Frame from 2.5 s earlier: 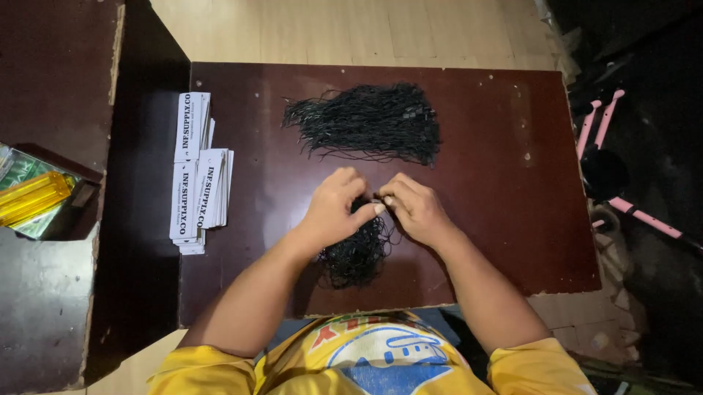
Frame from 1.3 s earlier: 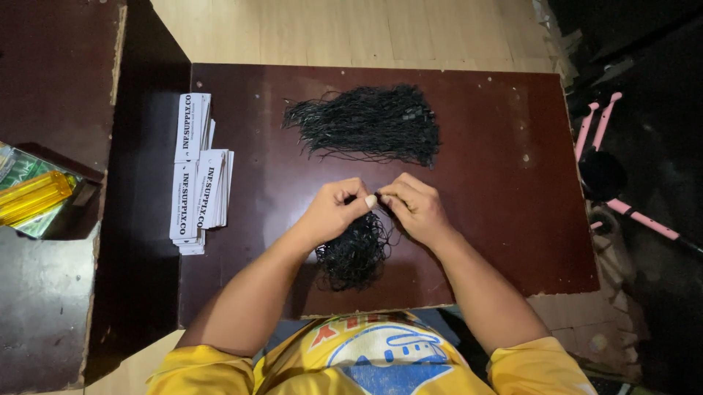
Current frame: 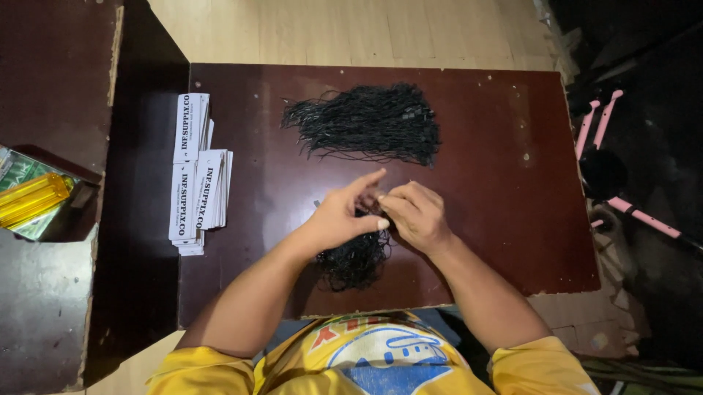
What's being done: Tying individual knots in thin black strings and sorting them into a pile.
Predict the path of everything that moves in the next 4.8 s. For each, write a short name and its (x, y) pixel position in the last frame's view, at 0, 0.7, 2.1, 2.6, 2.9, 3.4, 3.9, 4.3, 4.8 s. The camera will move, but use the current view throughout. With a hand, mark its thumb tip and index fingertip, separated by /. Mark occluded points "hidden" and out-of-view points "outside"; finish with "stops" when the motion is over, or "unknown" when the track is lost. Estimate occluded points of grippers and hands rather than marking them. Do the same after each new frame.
thin black string: (376, 203) (378, 190) (372, 164) (376, 160) (375, 160) (375, 159) (375, 159) (377, 160) hidden
left hand: (383, 226)/(384, 174) (370, 194)/(370, 195) (324, 157)/(319, 158) (326, 161)/(315, 162) (327, 162)/(315, 163) (328, 161)/(315, 162) (322, 158)/(317, 157) (330, 163)/(327, 159) (352, 183)/(350, 184)
right hand: (383, 202)/(379, 203) (395, 185)/(395, 185) (420, 169)/(421, 170) (432, 160)/(431, 160) (429, 161)/(428, 159) (427, 160)/(426, 156) (433, 158)/(430, 152) (429, 160)/(429, 153) (415, 183)/(407, 180)

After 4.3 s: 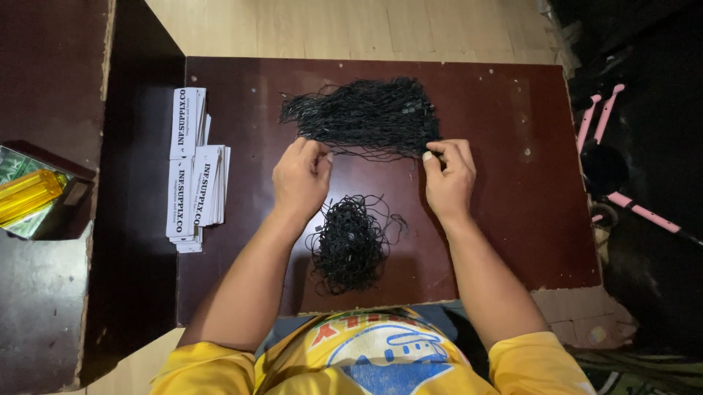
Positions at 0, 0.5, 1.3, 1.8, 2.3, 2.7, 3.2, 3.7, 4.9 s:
thin black string: hidden hidden hidden hidden (375, 201) (375, 199) (377, 199) (380, 192) (373, 169)
left hand: (329, 158)/(326, 154) (351, 178)/(349, 179) (352, 173)/(356, 166) (354, 200)/(350, 196) (382, 216)/(373, 199) (379, 208)/(362, 198) (379, 213)/(370, 202) (379, 217)/(374, 214) (345, 165)/(345, 177)
right hand: (429, 155)/(429, 148) (414, 178)/(407, 175) (389, 185)/(383, 171) (365, 211)/(371, 209) (380, 200)/(382, 203) (379, 197)/(386, 206) (379, 199)/(383, 208) (389, 188)/(383, 185) (407, 171)/(406, 168)

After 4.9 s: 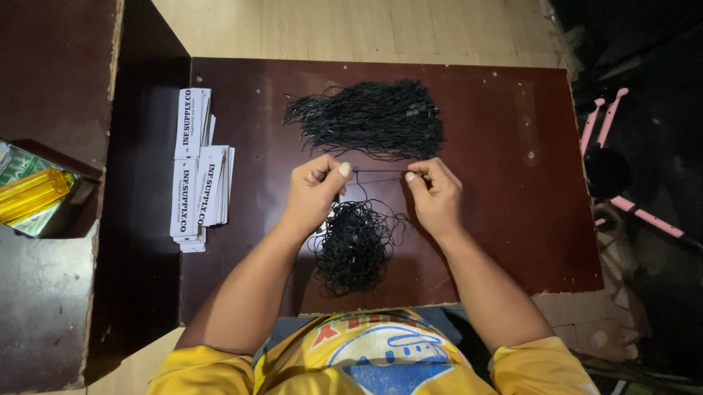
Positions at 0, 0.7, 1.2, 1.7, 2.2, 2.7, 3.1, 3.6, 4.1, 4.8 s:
thin black string: (377, 171) (377, 159) (385, 155) (380, 158) (380, 157) hidden hidden hidden hidden hidden
left hand: (349, 166)/(349, 179) (329, 151)/(329, 157) (328, 154)/(326, 153) (332, 159)/(323, 158) (328, 156)/(318, 155) (350, 174)/(346, 172) (347, 172)/(344, 167) (348, 171)/(345, 166) (361, 182)/(351, 184) (371, 197)/(372, 188)
right hand: (410, 173)/(410, 170) (427, 163)/(429, 161) (446, 153)/(446, 151) (432, 161)/(433, 159) (430, 160)/(429, 156) (408, 177)/(399, 175) (410, 175)/(407, 167) (404, 178)/(400, 169) (372, 209)/(380, 211) (386, 201)/(385, 199)

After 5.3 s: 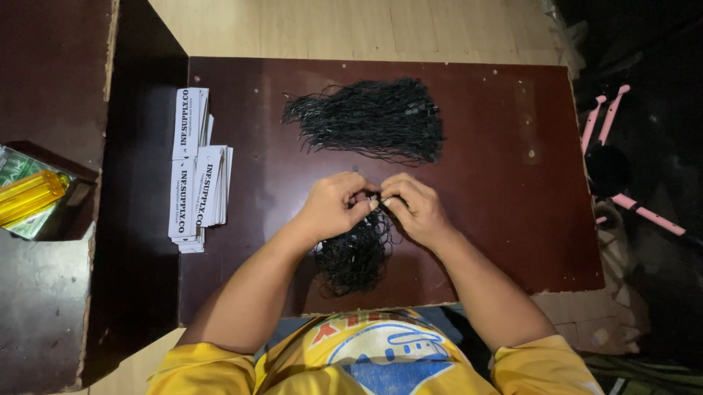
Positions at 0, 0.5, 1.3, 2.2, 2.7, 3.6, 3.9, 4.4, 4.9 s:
thin black string: (379, 197) (380, 200) (382, 204) (379, 199) (380, 197) (398, 188) (403, 189) (393, 188) (383, 189)
left hand: (376, 204)/(377, 191) (375, 208)/(376, 190) (382, 213)/(376, 211) (378, 209)/(367, 213) (378, 209)/(371, 210) (372, 208)/(371, 204) (363, 213)/(374, 205) (359, 204)/(364, 210) (370, 189)/(356, 193)
right hand: (386, 195)/(382, 195) (387, 194)/(380, 192) (385, 199)/(383, 201) (384, 199)/(378, 198) (388, 194)/(382, 193) (433, 169)/(428, 169) (449, 165)/(443, 165) (424, 169)/(414, 165) (398, 185)/(389, 182)

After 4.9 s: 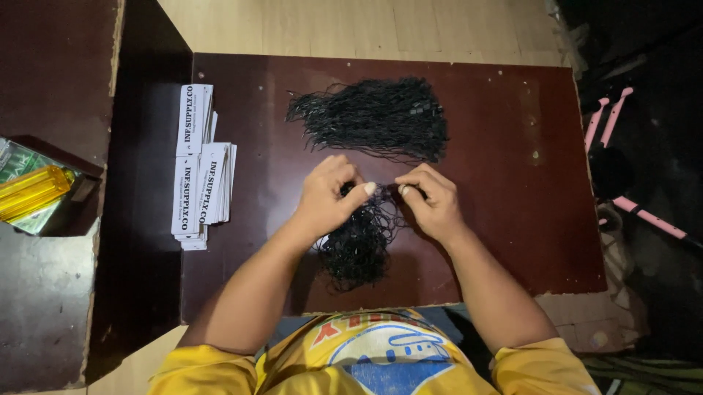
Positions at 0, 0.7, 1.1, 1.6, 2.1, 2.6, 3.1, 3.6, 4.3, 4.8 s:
thin black string: (388, 188) (392, 202) (387, 202) (397, 183) (381, 186) (392, 186) (383, 201) (392, 197) (388, 202) (386, 211)
left hand: (375, 188)/(360, 192) (393, 225)/(398, 186) (396, 225)/(392, 195) (374, 193)/(384, 194) (367, 177)/(373, 169) (377, 189)/(376, 183) (380, 203)/(385, 190) (385, 209)/(385, 161) (390, 214)/(394, 186) (396, 227)/(404, 201)
right hand: (402, 184)/(394, 181) (400, 193)/(395, 193) (397, 195)/(390, 203) (422, 175)/(416, 172) (406, 189)/(395, 190) (414, 188)/(406, 184) (376, 211)/(382, 203) (399, 192)/(398, 193) (392, 197)/(393, 194) (387, 210)/(387, 204)

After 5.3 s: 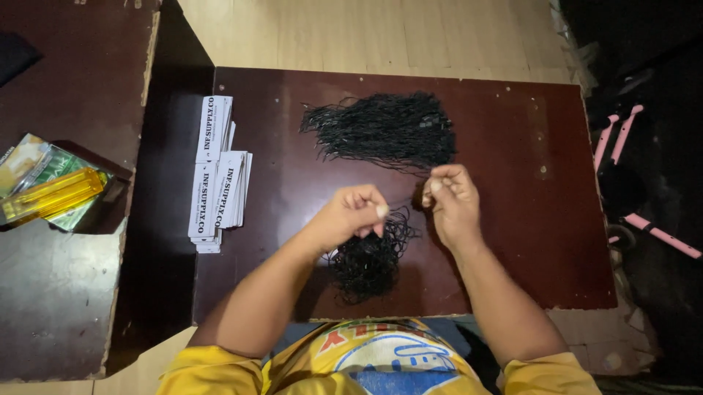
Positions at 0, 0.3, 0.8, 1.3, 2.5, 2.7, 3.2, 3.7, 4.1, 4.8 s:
thin black string: (406, 202) (392, 180) (393, 169) (391, 169) hidden hidden hidden hidden hidden hidden
left hand: (386, 210)/(386, 213) (361, 177)/(361, 178) (342, 169)/(338, 167) (340, 170)/(331, 168) (361, 190)/(360, 181) (361, 192)/(363, 178) (372, 205)/(370, 204) (374, 206)/(367, 204) (386, 226)/(382, 212) (382, 213)/(381, 209)
right hand: (432, 183)/(435, 174) (429, 183)/(435, 175) (449, 172)/(450, 169) (448, 172)/(447, 167) (420, 190)/(414, 182) (419, 191)/(415, 179) (380, 222)/(388, 222) (377, 227)/(385, 228) (392, 214)/(390, 214) (391, 216)/(384, 217)

